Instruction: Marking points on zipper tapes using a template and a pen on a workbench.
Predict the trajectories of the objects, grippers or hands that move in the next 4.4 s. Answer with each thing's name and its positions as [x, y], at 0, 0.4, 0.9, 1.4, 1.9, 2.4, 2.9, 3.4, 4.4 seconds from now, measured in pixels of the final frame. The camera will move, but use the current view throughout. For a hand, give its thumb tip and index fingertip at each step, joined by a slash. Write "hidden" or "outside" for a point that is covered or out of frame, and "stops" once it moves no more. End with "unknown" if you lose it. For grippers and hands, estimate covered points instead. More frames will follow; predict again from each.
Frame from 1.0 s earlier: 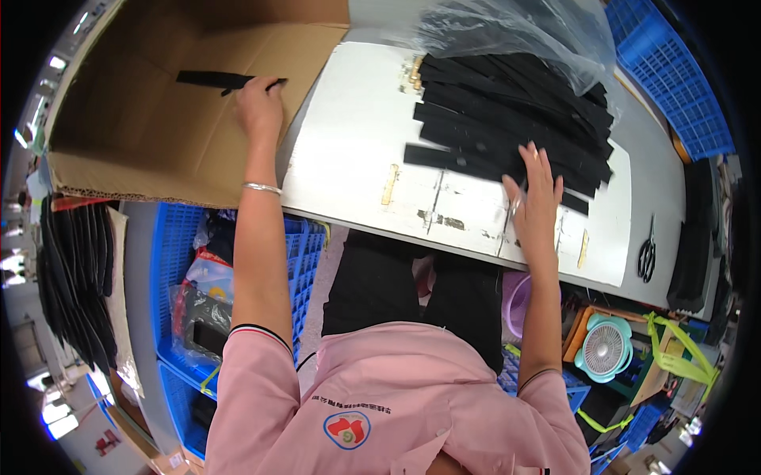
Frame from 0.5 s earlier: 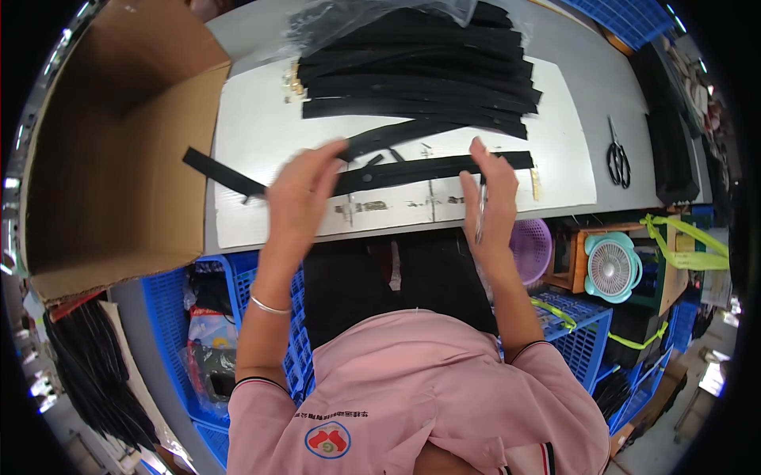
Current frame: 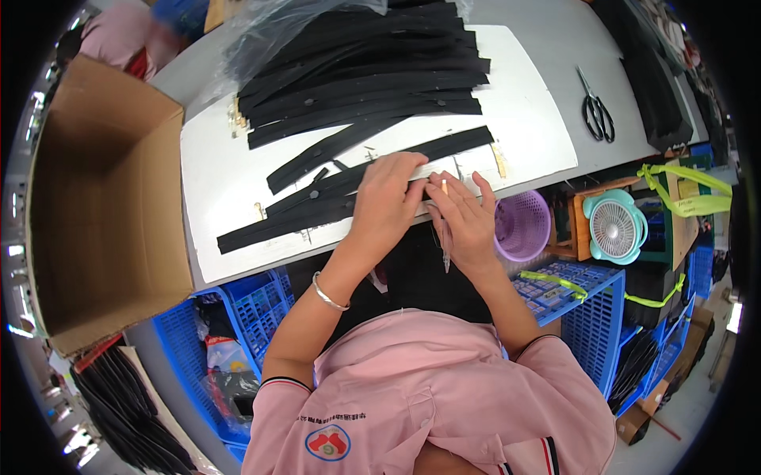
marking pen: [446, 226] [452, 214] [494, 200] [506, 162] [486, 148] [492, 149] [496, 152] [510, 148] [342, 169]
black zipper tape: [333, 210] [361, 182] [385, 191] [385, 190] [372, 191] [373, 191] [367, 193] stops
black zipper tape: [375, 169] [364, 127] [365, 145] stops
black zipper tape: [363, 129] [358, 113] [355, 121] stops
left hand: [420, 183]/[421, 162] [390, 136]/[393, 122] [433, 191]/[434, 173] [435, 181]/[438, 170] [438, 180]/[439, 169] [437, 182]/[440, 170] [436, 183]/[438, 164] [326, 235]/[303, 210] [330, 230]/[303, 206]
right hand: [434, 205]/[435, 184] [430, 207]/[438, 177] [472, 194]/[485, 162] [471, 157]/[469, 143] [454, 152]/[457, 153] [457, 156]/[461, 160] [462, 160]/[462, 165] [479, 151]/[476, 157] [309, 183]/[314, 182]

